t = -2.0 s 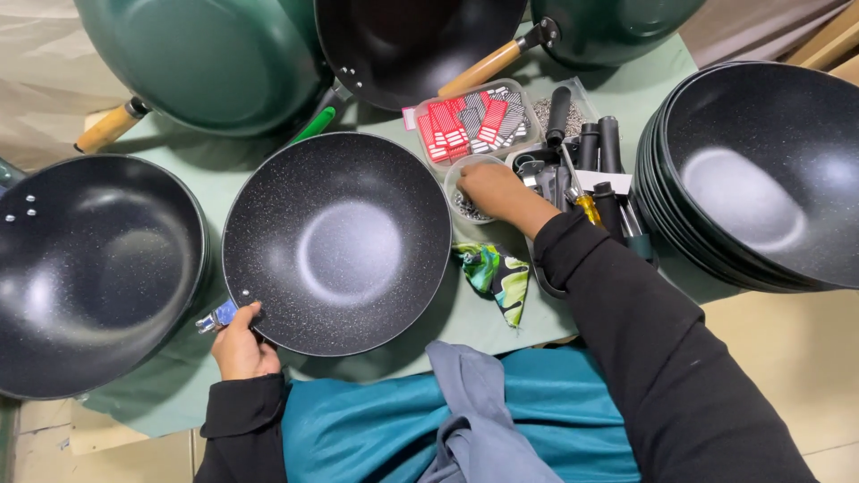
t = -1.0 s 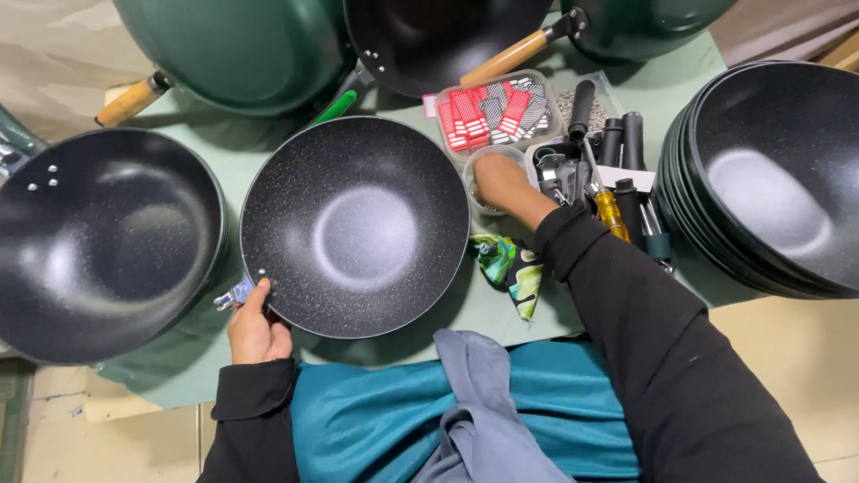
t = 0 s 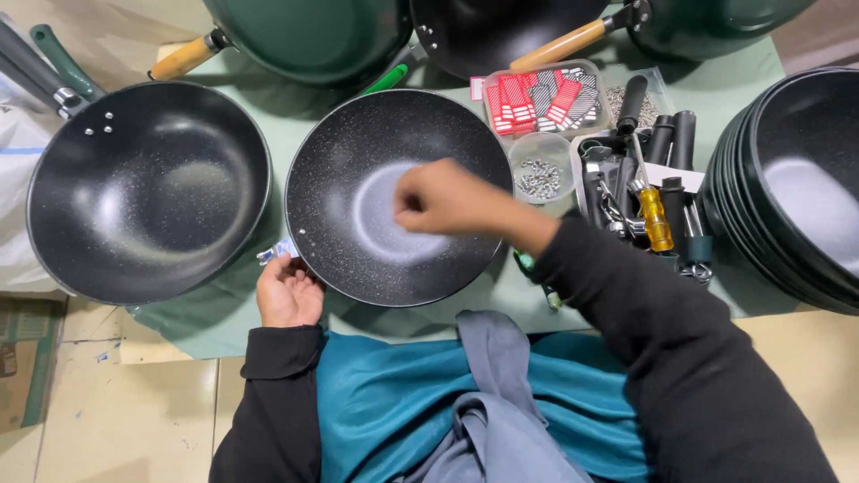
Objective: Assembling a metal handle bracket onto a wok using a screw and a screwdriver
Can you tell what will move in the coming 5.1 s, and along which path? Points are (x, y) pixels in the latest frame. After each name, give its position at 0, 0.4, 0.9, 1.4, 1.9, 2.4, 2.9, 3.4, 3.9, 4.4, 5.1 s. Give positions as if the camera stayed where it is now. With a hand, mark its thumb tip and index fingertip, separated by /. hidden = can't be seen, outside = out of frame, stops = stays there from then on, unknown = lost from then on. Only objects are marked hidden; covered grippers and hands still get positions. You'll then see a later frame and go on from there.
left hand: (288, 253)/(290, 259) (294, 264)/(299, 266) (308, 253)/(305, 250) (306, 248)/(304, 242) (308, 247)/(307, 245) (309, 247)/(307, 246) (303, 256)/(300, 257) (315, 264)/(312, 258) (320, 265)/(304, 249) (324, 258)/(308, 240) (326, 254)/(305, 242)
right hand: (400, 215)/(403, 215) (302, 282)/(300, 269) (319, 226)/(314, 220) (324, 238)/(321, 235) (322, 242)/(319, 236) (318, 241)/(315, 235) (329, 242)/(322, 241) (314, 282)/(320, 240) (335, 288)/(321, 239) stops

